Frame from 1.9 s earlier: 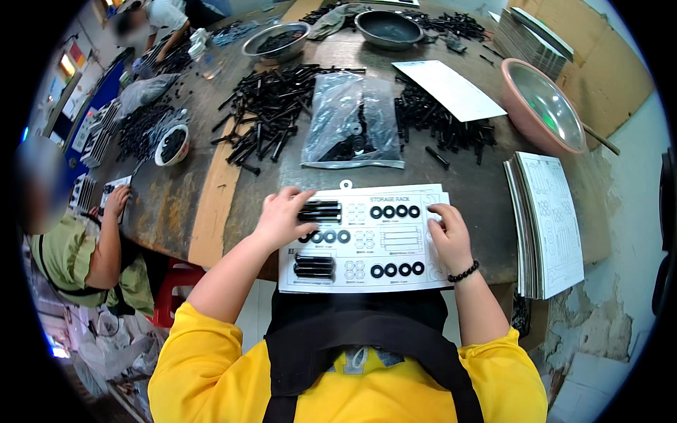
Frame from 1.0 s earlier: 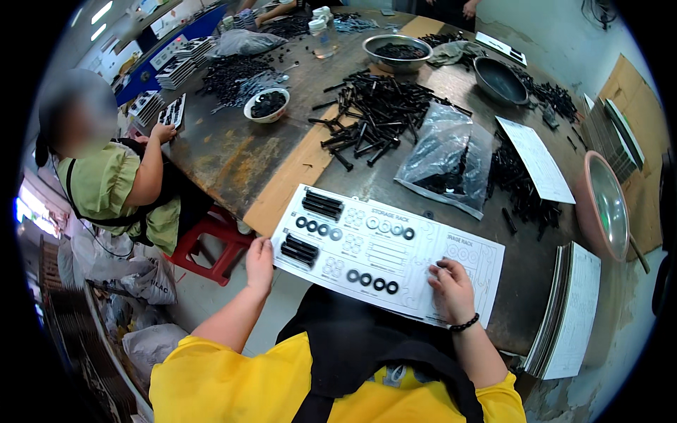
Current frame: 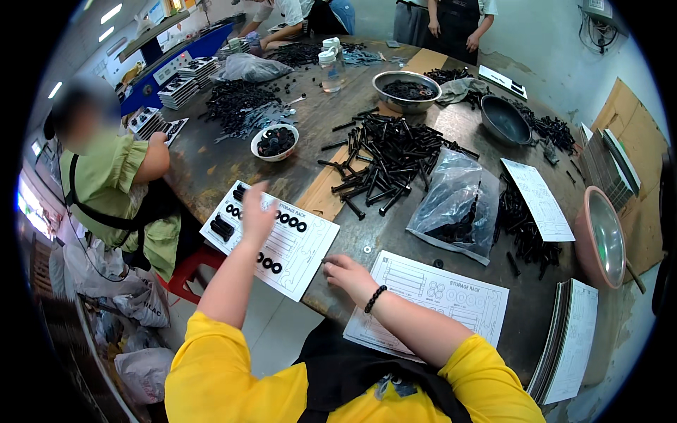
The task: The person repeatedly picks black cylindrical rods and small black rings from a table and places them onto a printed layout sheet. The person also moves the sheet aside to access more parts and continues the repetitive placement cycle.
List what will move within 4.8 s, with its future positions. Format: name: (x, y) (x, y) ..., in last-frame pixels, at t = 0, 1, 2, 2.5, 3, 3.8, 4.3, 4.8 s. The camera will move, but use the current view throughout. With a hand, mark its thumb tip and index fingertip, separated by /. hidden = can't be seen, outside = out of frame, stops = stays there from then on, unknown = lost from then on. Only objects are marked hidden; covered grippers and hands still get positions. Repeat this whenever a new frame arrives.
bunch of long black bolts: hidden (338, 177) (368, 218) (414, 262) (413, 283) (405, 277) (413, 281) (416, 281)
left hand: (271, 203)/(263, 186) (344, 188)/(339, 181) (369, 208)/(366, 215) (393, 262)/(399, 252) (389, 280)/(391, 270) (389, 280)/(396, 260) (397, 289)/(407, 267) (393, 290)/(402, 266)
right hand: (325, 264)/(322, 259) (382, 306)/(373, 303) (419, 290)/(423, 274) (461, 263)/(452, 260) (431, 259)/(440, 259) (407, 289)/(415, 270) (465, 266)/(445, 249) (459, 270)/(455, 261)

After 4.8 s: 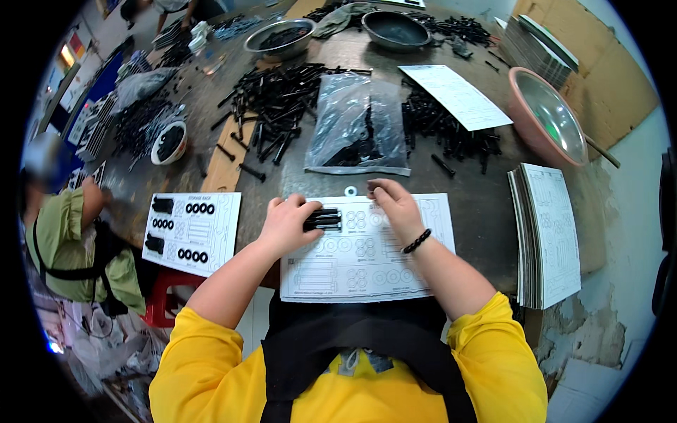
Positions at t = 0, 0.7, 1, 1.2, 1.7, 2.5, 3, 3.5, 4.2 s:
bunch of short black bolts: hidden hidden (468, 141) (470, 141) (475, 147) (458, 179) (417, 172) (421, 183) (325, 267)
left hand: (317, 236)/(317, 208) (309, 243)/(304, 215) (306, 244)/(302, 219) (302, 247)/(298, 223) (301, 251)/(299, 229) (354, 242)/(352, 205) (402, 179)/(404, 174) (310, 227)/(312, 219) (311, 281)/(316, 257)
right hand: (376, 191)/(371, 183) (442, 150)/(466, 137) (453, 152)/(471, 138) (455, 154)/(471, 137) (463, 159)/(474, 148) (471, 184)/(468, 174) (423, 181)/(421, 183) (428, 174)/(428, 174) (322, 262)/(326, 251)

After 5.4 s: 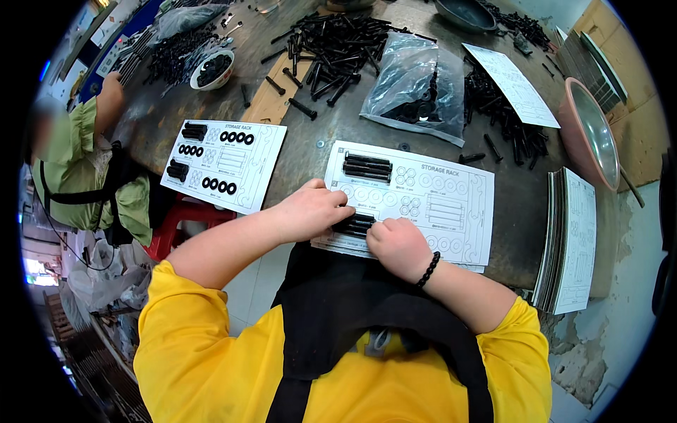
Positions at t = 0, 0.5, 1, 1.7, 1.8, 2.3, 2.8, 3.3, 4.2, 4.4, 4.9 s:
pair of black rings: hidden hidden hidden (411, 106) (411, 108) (430, 166) (432, 179) stops
pair of black rings: hidden hidden hidden (423, 108) (423, 107) (451, 174) (454, 183) stops
pair of black rings: hidden hidden hidden hidden hidden hidden hidden hidden hidden (406, 94) (400, 112)
left hand: (331, 227)/(348, 211) (331, 216)/(326, 216) (331, 211)/(328, 209) (404, 118)/(403, 106) (403, 117)/(402, 106) (421, 166)/(425, 157) (416, 183)/(427, 178) (405, 186)/(419, 182) (408, 115)/(418, 105) (401, 114)/(411, 93) (392, 114)/(398, 105)
right hand: (375, 246)/(376, 244) (374, 248)/(375, 248) (375, 245)/(375, 243) (416, 117)/(426, 109) (416, 114)/(425, 108) (449, 175)/(449, 171) (459, 187)/(451, 182) (469, 193)/(461, 187) (428, 131)/(428, 124) (415, 120)/(420, 111) (409, 119)/(413, 113)

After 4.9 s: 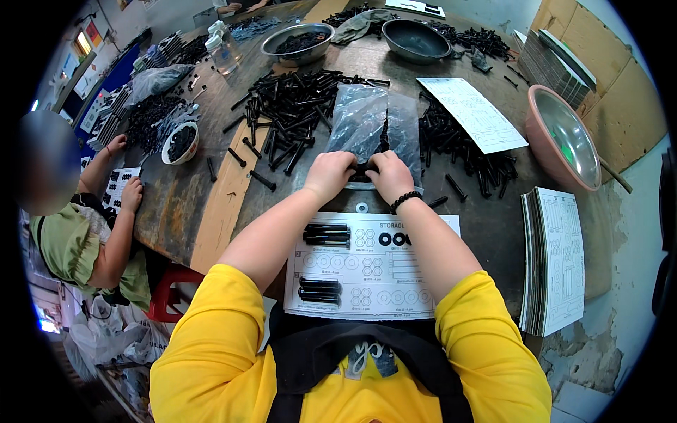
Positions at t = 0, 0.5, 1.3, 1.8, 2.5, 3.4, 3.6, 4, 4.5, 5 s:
pair of black rings: (358, 168) (338, 188) (323, 260) (316, 259) stops
pair of black rings: (369, 167) (354, 186) (337, 262) (344, 262) stops
pair of black rings: hidden hidden hidden hidden hidden (364, 158) (357, 155) (348, 153) (394, 293) (395, 291)
pair of black rings: hidden hidden hidden hidden hidden (377, 159) (381, 153) (393, 158) (410, 291) (410, 292)
left hand: (350, 171)/(354, 162) (334, 189)/(339, 179) (303, 264)/(322, 258) (292, 265)/(305, 261) (322, 224)/(332, 215) (359, 170)/(361, 161) (353, 162)/(354, 155) (349, 160)/(348, 151) (386, 293)/(390, 287) (378, 300)/(393, 294)
right hand: (367, 173)/(371, 166) (356, 183)/(353, 182) (352, 267)/(346, 263) (365, 268)/(360, 265) (391, 206)/(387, 198) (374, 165)/(376, 157) (380, 155)/(380, 150) (393, 164)/(391, 159) (412, 295)/(421, 291) (422, 301)/(414, 295)

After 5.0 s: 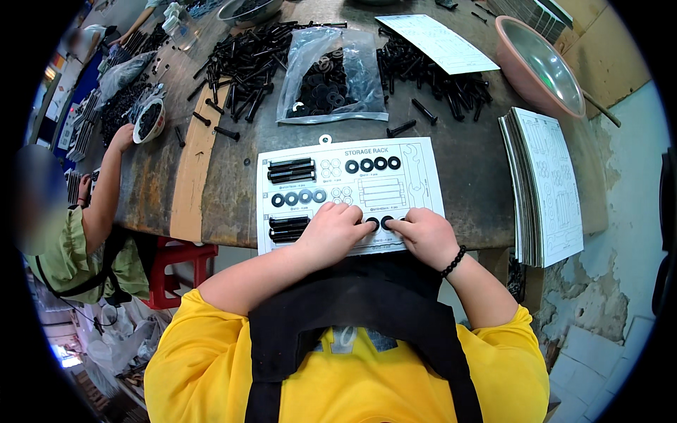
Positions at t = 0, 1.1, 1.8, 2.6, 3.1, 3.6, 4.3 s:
printed layout sheet: (350, 197) (348, 198) (343, 198) (269, 199) (201, 202) (188, 201) (179, 199)
pair of black rings: (371, 223) (161, 222) stops
pair of black rings: (388, 223) (171, 221) stops
left hand: (355, 236)/(371, 227) (323, 232)/(335, 221) (268, 247)/(267, 236) (204, 241)/(208, 240) (149, 238)/(149, 234) (147, 195)/(139, 188) (191, 124)/(184, 132)
right hand: (403, 233)/(394, 226) (436, 214)/(430, 199) (444, 205)/(440, 192) (360, 193)/(356, 186) (244, 200)/(242, 197) (247, 202)/(244, 201) (321, 188)/(316, 184)

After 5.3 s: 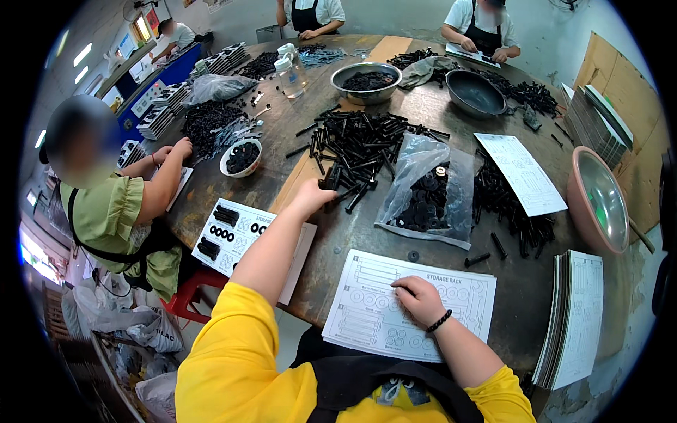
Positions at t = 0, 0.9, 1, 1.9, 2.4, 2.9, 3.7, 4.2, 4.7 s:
bunch of long black bolts: (330, 181) (401, 273) (402, 276) (375, 274) (377, 276) (382, 278) (381, 272) stops
bunch of short black bolts: hidden hidden hidden hidden hidden hidden (494, 239) (518, 238) (475, 272)
left hand: (334, 196)/(328, 193) (381, 270)/(390, 261) (382, 277)/(390, 268) (360, 275)/(372, 257) (367, 284)/(376, 260) (372, 287)/(382, 264) (456, 266)/(455, 253) (467, 259)/(463, 254) (462, 259)/(460, 264)
right hand: (397, 291)/(394, 286) (420, 271)/(419, 271) (413, 274)/(416, 272) (367, 301)/(371, 291) (386, 282)/(392, 269) (440, 264)/(422, 248) (495, 248)/(502, 247) (510, 244)/(521, 245) (472, 284)/(478, 277)

